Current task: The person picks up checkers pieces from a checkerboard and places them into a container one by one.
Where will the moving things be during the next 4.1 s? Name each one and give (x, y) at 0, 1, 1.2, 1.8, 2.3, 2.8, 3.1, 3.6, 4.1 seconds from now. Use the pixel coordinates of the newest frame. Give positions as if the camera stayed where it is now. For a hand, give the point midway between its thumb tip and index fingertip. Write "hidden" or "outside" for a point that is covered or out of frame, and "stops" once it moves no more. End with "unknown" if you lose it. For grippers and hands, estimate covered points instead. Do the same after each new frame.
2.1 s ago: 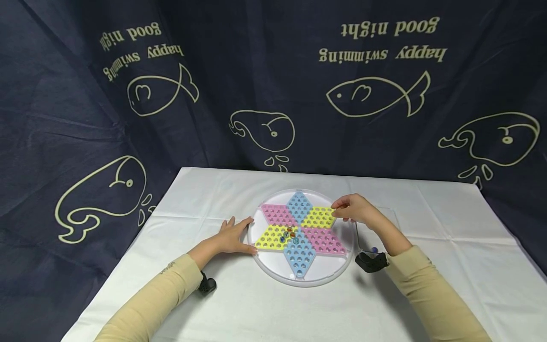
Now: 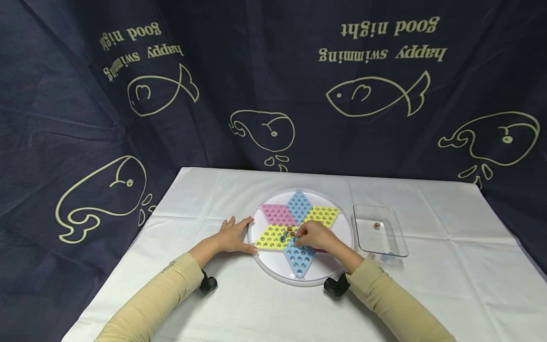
light blue glass marble: (296, 240) (299, 237) (301, 235) (309, 226) (319, 220) (332, 212) (341, 209) (354, 208) (365, 208)
right hand: (301, 244) (305, 241) (307, 239) (315, 229) (324, 223) (338, 215) (346, 212) (359, 211) (369, 211)

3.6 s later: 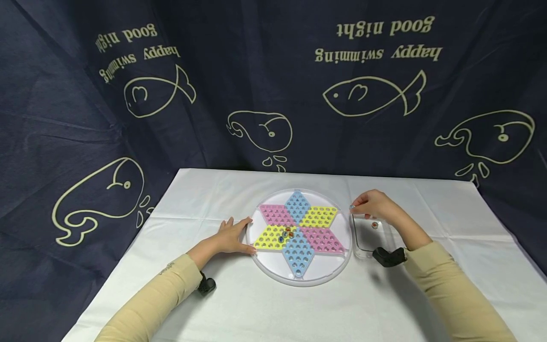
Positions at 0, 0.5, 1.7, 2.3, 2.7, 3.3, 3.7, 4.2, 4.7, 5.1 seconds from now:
light blue glass marble: (352, 207) (362, 207) (360, 234) hidden hidden hidden hidden hidden hidden hidden
right hand: (357, 211) (367, 211) (375, 213) (353, 212) (331, 214) (309, 223) (300, 231) (296, 236) stops

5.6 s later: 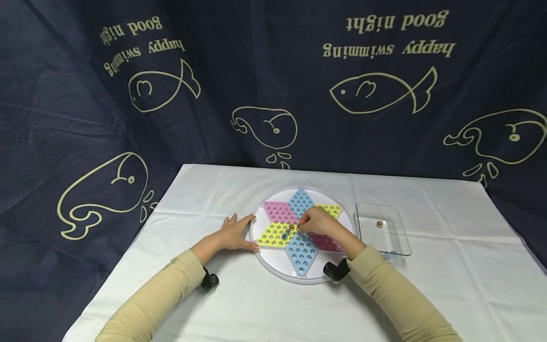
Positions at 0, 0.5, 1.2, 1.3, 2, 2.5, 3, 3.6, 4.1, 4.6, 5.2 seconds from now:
orange glass marble: (299, 226) (309, 219) (328, 210) (331, 209) (352, 208) (367, 206) (374, 207) (384, 208) (388, 210) (379, 244) (379, 244)
right hand: (305, 230) (315, 223) (334, 215) (337, 214) (357, 211) (370, 211) (377, 212) (387, 213) (390, 215) (390, 214) (366, 210)

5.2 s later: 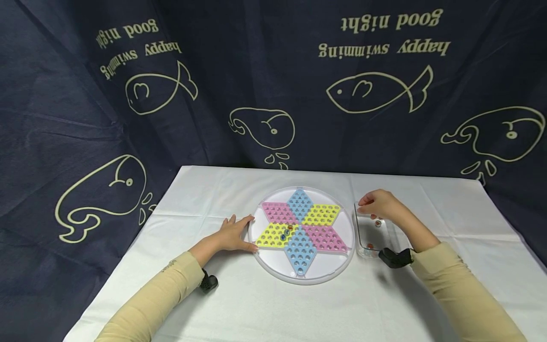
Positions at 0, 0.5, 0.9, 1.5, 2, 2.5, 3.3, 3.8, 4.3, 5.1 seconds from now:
right hand: (363, 210) (339, 210) (324, 212) (311, 216) (303, 220) (297, 226) (293, 229) (294, 231) (296, 230) (300, 227)

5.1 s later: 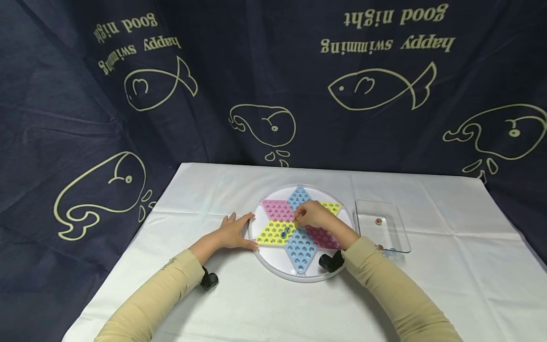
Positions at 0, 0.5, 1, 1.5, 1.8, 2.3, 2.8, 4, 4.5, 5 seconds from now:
amber glass marble: (296, 220) (302, 215) (315, 209) (331, 204) (342, 202) (357, 201) (372, 204) (390, 242) stops
right hand: (301, 225) (307, 219) (320, 214) (336, 209) (345, 206) (360, 206) (374, 208) (387, 216) (381, 209) (358, 203)

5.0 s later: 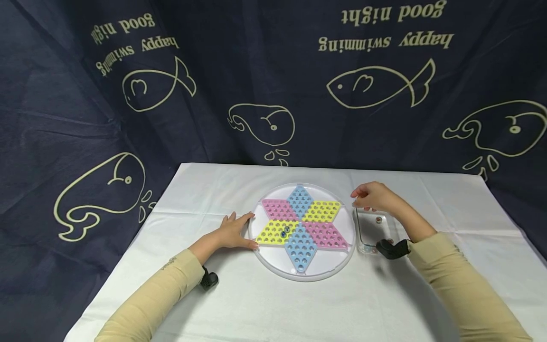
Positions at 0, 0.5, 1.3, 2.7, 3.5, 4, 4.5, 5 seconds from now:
dark blue glass marble: (287, 229) (287, 229) (287, 229) (286, 229) (291, 223) (304, 211) (324, 201) (342, 196)
right hand: (358, 202) (328, 204) (296, 218) (290, 232) (296, 226) (307, 214) (328, 203) (347, 198)

